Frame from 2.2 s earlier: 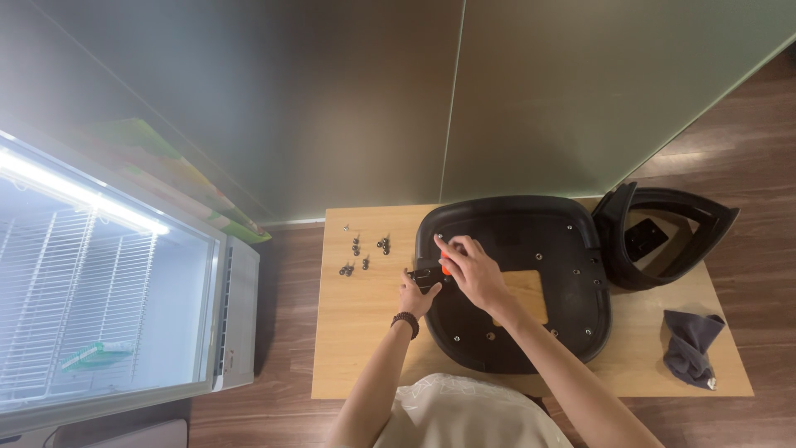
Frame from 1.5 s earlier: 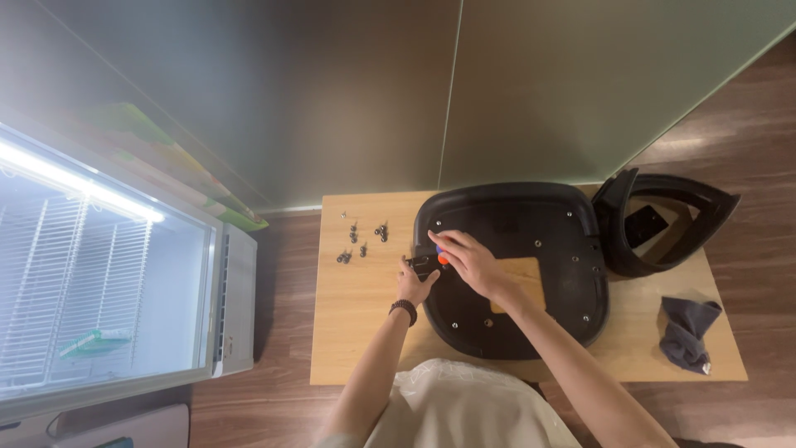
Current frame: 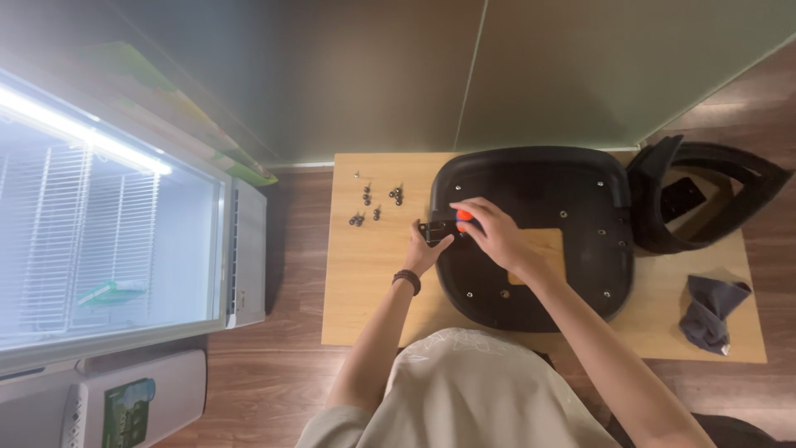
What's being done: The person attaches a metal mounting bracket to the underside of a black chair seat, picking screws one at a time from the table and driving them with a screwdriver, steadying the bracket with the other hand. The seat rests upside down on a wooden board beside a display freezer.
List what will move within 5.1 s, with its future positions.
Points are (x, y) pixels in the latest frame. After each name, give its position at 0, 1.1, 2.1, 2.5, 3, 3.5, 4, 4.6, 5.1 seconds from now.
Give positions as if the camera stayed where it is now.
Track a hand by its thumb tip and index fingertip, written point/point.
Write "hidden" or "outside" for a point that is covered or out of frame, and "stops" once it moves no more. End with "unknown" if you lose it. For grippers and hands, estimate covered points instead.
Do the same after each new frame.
orange and blue screwdriver: (463, 221) (474, 233) (460, 214) (454, 222) (481, 220) stops
left hand: (451, 239)/(412, 219) (378, 208)/(375, 208) (429, 238)/(413, 231) (442, 245)/(431, 237) (442, 246)/(432, 240) (441, 246)/(431, 239) (443, 247)/(432, 238) (443, 245)/(430, 237) (443, 245)/(426, 235)
right hand: (460, 226)/(454, 207) (478, 230)/(479, 217) (448, 222)/(449, 213) (445, 228)/(445, 219) (445, 232)/(442, 223) (440, 233)/(449, 223) (438, 228)/(447, 223) (448, 236)/(443, 225) (447, 233)/(444, 227)

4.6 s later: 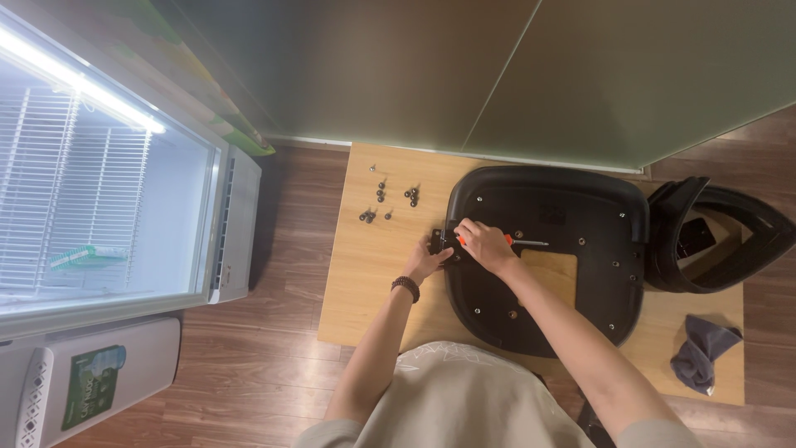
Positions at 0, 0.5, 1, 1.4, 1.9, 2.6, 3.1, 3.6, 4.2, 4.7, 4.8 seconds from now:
right hand: (461, 245)/(458, 232) (460, 241)/(458, 234) (453, 237)/(464, 233) (455, 240)/(461, 232) (456, 241)/(461, 234) (455, 238)/(464, 233) (453, 237)/(466, 232) (459, 240)/(461, 231) (454, 237)/(465, 234) stops

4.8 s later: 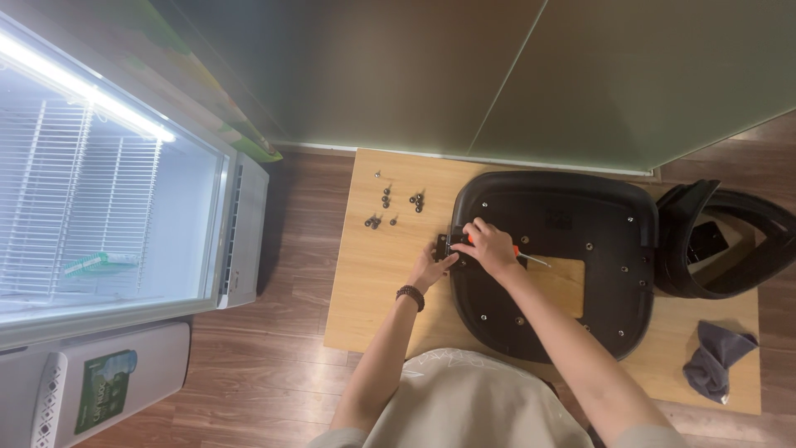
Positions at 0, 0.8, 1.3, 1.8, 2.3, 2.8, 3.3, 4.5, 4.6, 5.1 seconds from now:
orange and blue screwdriver: (507, 249) (505, 253) (506, 243) (538, 255) (553, 265) (557, 271) (554, 272) (482, 224) stops
left hand: (457, 255)/(446, 249) (458, 255)/(441, 245) (469, 240)/(459, 233) (462, 244)/(461, 238) (463, 239)/(464, 236) (462, 240)/(463, 238) (459, 240)/(461, 240) (451, 249)/(439, 245) stops
right hand: (455, 244)/(469, 232) (456, 242)/(469, 239) (491, 237)/(497, 235) (521, 243)/(524, 245) (535, 252)/(538, 253) (538, 259)/(539, 261) (534, 260)/(536, 258) (476, 223)/(483, 211) stops

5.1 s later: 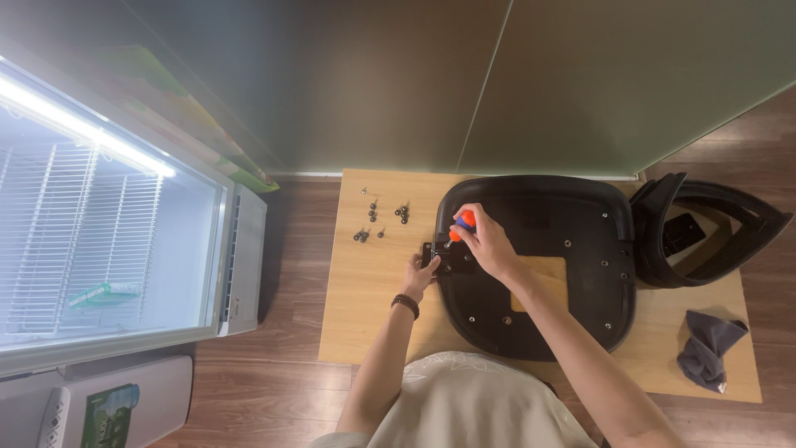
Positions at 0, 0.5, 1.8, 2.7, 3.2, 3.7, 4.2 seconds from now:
orange and blue screwdriver: (461, 225) (462, 225) (452, 228) (450, 226) (442, 230) (437, 235) (434, 237)
left hand: (439, 257)/(430, 256) (439, 257)/(431, 256) (441, 255)/(431, 255) (448, 251)/(443, 243) stops
right hand: (453, 227)/(461, 214) (454, 226)/(462, 214) (448, 234)/(447, 214) (437, 235)/(453, 218) (441, 237)/(434, 226) (439, 242)/(424, 219) (431, 243)/(420, 227)

